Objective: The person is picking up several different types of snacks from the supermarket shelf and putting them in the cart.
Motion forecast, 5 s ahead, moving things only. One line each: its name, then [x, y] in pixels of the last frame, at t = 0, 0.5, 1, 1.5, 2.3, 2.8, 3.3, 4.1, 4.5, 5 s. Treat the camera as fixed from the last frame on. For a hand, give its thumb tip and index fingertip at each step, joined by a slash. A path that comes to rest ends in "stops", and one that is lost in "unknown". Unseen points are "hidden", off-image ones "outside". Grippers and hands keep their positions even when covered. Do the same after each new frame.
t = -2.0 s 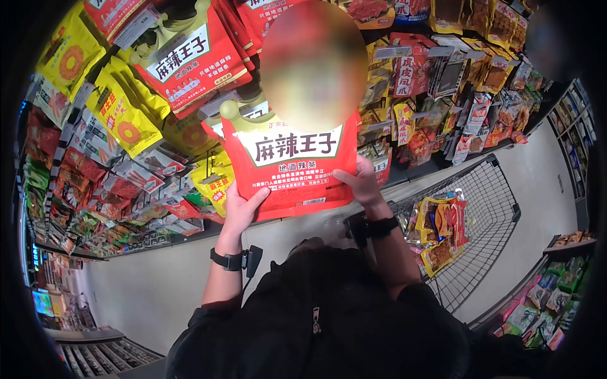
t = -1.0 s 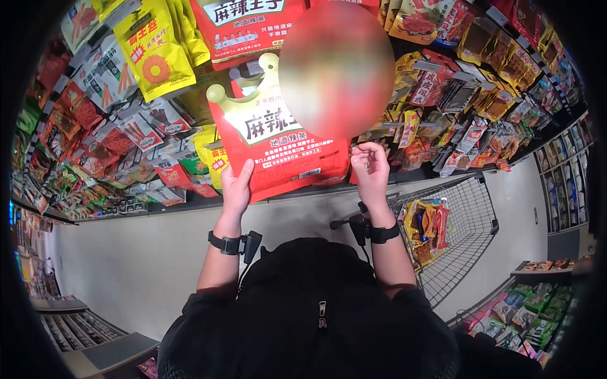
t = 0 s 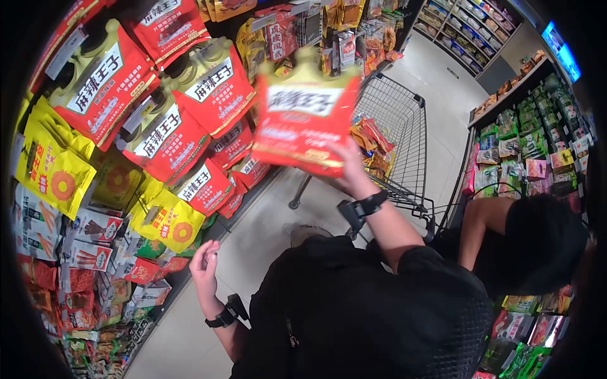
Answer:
red crown-topped snack bag: [305, 116] [334, 164] stops
wire shopping cart: [384, 142] [376, 144] [373, 145] [363, 155] [327, 175] stops
yellow snack bag: [52, 172] [52, 172] [52, 172] [52, 172] [52, 172] [50, 171] [50, 177] [77, 270] [123, 297] [124, 300]
left hand: [215, 256]/[211, 241] [217, 250]/[216, 238] [217, 257]/[214, 246] [207, 275]/[203, 266] [189, 313]/[184, 306] [178, 334]/[174, 327] [188, 343]/[183, 336] [163, 348]/[151, 338] [153, 337]/[149, 320] [158, 340]/[149, 327]
right hand: [329, 142]/[327, 129] [324, 179]/[328, 166] [319, 189]/[319, 173] [308, 199]/[316, 190] [218, 214]/[227, 203] [68, 173]/[74, 145] [65, 172]/[71, 166] [106, 278]/[92, 266] [154, 304]/[139, 292] [166, 286]/[146, 261]

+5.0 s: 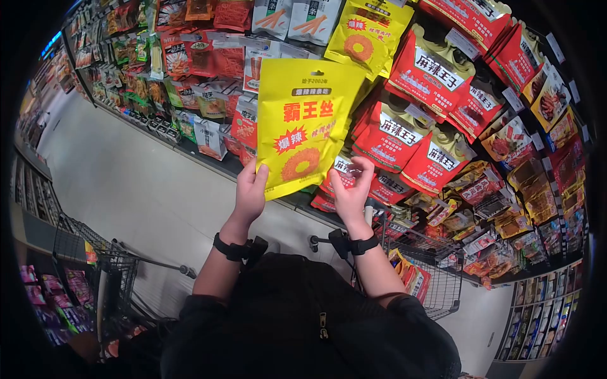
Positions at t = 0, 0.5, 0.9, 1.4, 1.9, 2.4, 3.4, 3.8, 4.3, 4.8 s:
wire shopping cart: [420, 275] [420, 275] [420, 275] [420, 275] [420, 275] [421, 276] [402, 241] [388, 241] [355, 244] [333, 252]
yellow snack bag: [302, 128] [330, 147] [318, 159] [310, 148] [336, 199] [392, 253] stops
white spicy strip packet: [314, 17] [314, 17] [314, 17] [314, 17] [314, 17] [314, 17] [315, 8] [308, 7] [266, 49] [191, 116]
left hand: [267, 168]/[274, 156] [279, 191]/[278, 177] [290, 193]/[297, 194] [308, 196]/[304, 164] [311, 208]/[319, 193] [305, 200]/[312, 195] [306, 23]/[293, 12] [302, 19]/[302, 16] [242, 64]/[254, 55] [177, 134]/[186, 122]
right hand: [329, 176]/[352, 155] [346, 178]/[338, 162] [345, 183]/[335, 168] [317, 223]/[320, 186] [370, 222]/[371, 209] [368, 256]/[377, 255] [342, 220]/[345, 230] [326, 211]/[327, 218] [293, 215]/[322, 208] [301, 222]/[312, 228]

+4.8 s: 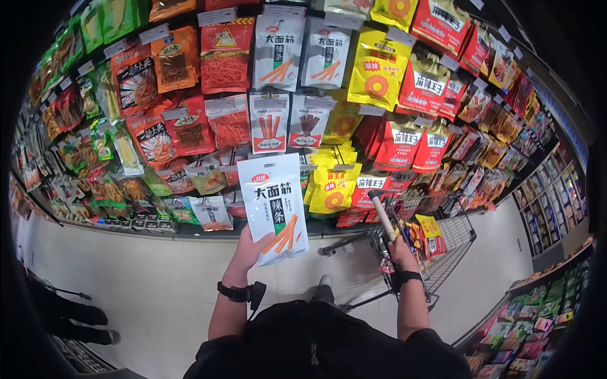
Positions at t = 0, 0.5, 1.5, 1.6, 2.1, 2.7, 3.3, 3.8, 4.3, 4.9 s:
wire shopping cart: [425, 248] [395, 250] stops
white spicy strip packet: [274, 208] [285, 217] [320, 208] [320, 214] [281, 222] [307, 232] [414, 250] stops
left hand: [272, 234]/[268, 217] [276, 252]/[273, 230] [284, 290]/[290, 260] [280, 282]/[282, 258] [294, 279]/[287, 242] [285, 268]/[288, 247] [264, 250]/[269, 244] [230, 244]/[234, 240] [189, 226]/[193, 222] [202, 209]/[207, 206]
right hand: [389, 243]/[397, 242] [344, 259]/[353, 241] [302, 255]/[302, 232] [315, 243]/[312, 228] [298, 303]/[293, 255] [323, 274]/[321, 258] [361, 262]/[368, 253] [340, 221]/[343, 220] [286, 71]/[294, 67] [287, 68]/[289, 70]

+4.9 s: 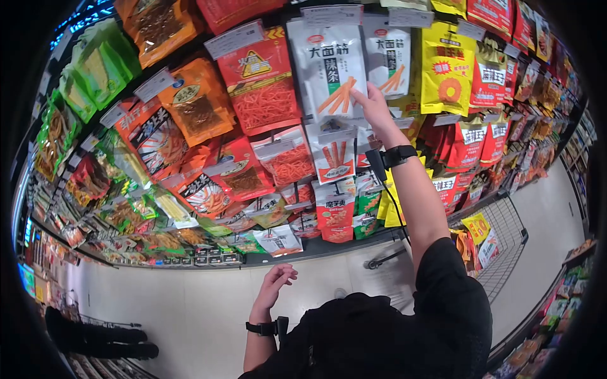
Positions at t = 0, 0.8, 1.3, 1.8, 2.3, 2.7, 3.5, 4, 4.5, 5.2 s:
wire shopping cart: [479, 248] [479, 248] [479, 248] [479, 248] [479, 248] [479, 248] [479, 248] [479, 248] [467, 250] [456, 261]
white spicy strip packet: [330, 72] [306, 171] [321, 182] [296, 201] [290, 215] [331, 213] [308, 224] [497, 233] [447, 247] [447, 247]
left hand: [287, 276]/[291, 270] [288, 245]/[293, 231] [300, 244]/[306, 233] [299, 254]/[302, 235] [303, 257]/[300, 234] [300, 244]/[291, 221] [331, 269]/[339, 252] [331, 265]/[337, 254] [320, 269]/[325, 259] [209, 185]/[205, 176]
right hand: [354, 90]/[354, 90] [337, 189]/[334, 177] [334, 212]/[331, 199] [332, 232]/[331, 224] [314, 261]/[317, 228] [339, 233]/[334, 221] [339, 256]/[343, 230] [478, 234]/[471, 228] [419, 278]/[430, 273] [389, 289]/[396, 290]

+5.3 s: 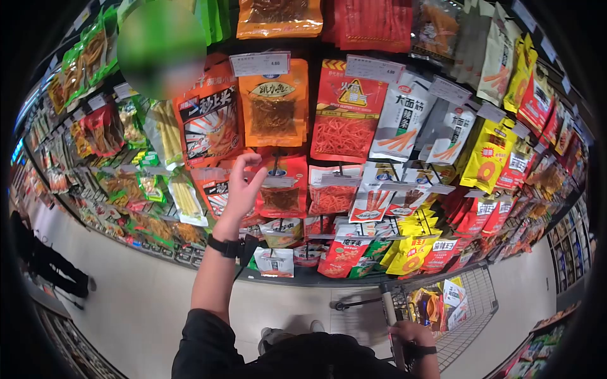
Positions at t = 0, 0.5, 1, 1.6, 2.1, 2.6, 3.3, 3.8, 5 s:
wire shopping cart: [441, 313] [419, 321] [409, 320] [405, 324] [411, 328] stops
red spicy gluten bag: [347, 112] [347, 113] [346, 123] [309, 223] [232, 281] [180, 288] [176, 285] [186, 277] [145, 269]
left hand: [269, 173]/[262, 160] [329, 143]/[316, 133] [327, 154]/[331, 143] [275, 260]/[286, 245] [226, 312]/[232, 295] [187, 314]/[188, 299] [185, 309]/[185, 297] [195, 318]/[195, 297] [171, 298]/[177, 287]
right hand: [390, 329]/[394, 333] [354, 333]/[360, 340] [336, 334]/[341, 340] [336, 326]/[344, 320] [250, 314]/[255, 299] [204, 312]/[203, 299] [200, 301]/[200, 299] [198, 307]/[205, 286] [203, 295]/[203, 279]

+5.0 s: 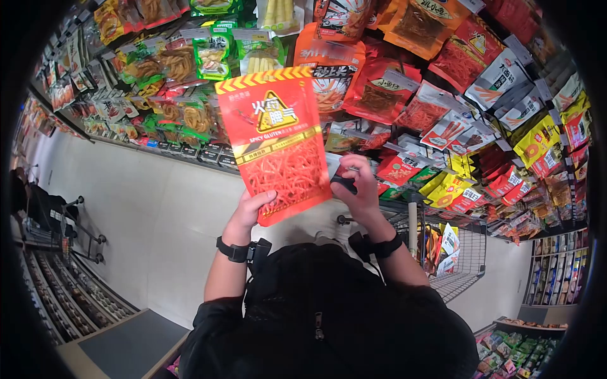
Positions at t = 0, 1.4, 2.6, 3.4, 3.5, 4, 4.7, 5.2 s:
red spicy gluten bag: [275, 145] [448, 241] stops
orange snack packet: [424, 21] [424, 21] [425, 18] [434, 25] [438, 29] [361, 136] [344, 198] [374, 208]
left hand: [271, 194]/[277, 179] [303, 202]/[309, 193] [276, 219]/[281, 210] [277, 221]/[282, 213] [280, 221]/[284, 213] [289, 199]/[294, 186] [333, 210]/[334, 205] [363, 232]/[360, 225]
right hand: [331, 188]/[337, 166] [418, 183]/[417, 179] [418, 38]/[447, 48] [449, 43]/[447, 45] [455, 50]/[455, 48] [385, 154]/[385, 136] [348, 210]/[349, 199] [377, 245]/[395, 221]

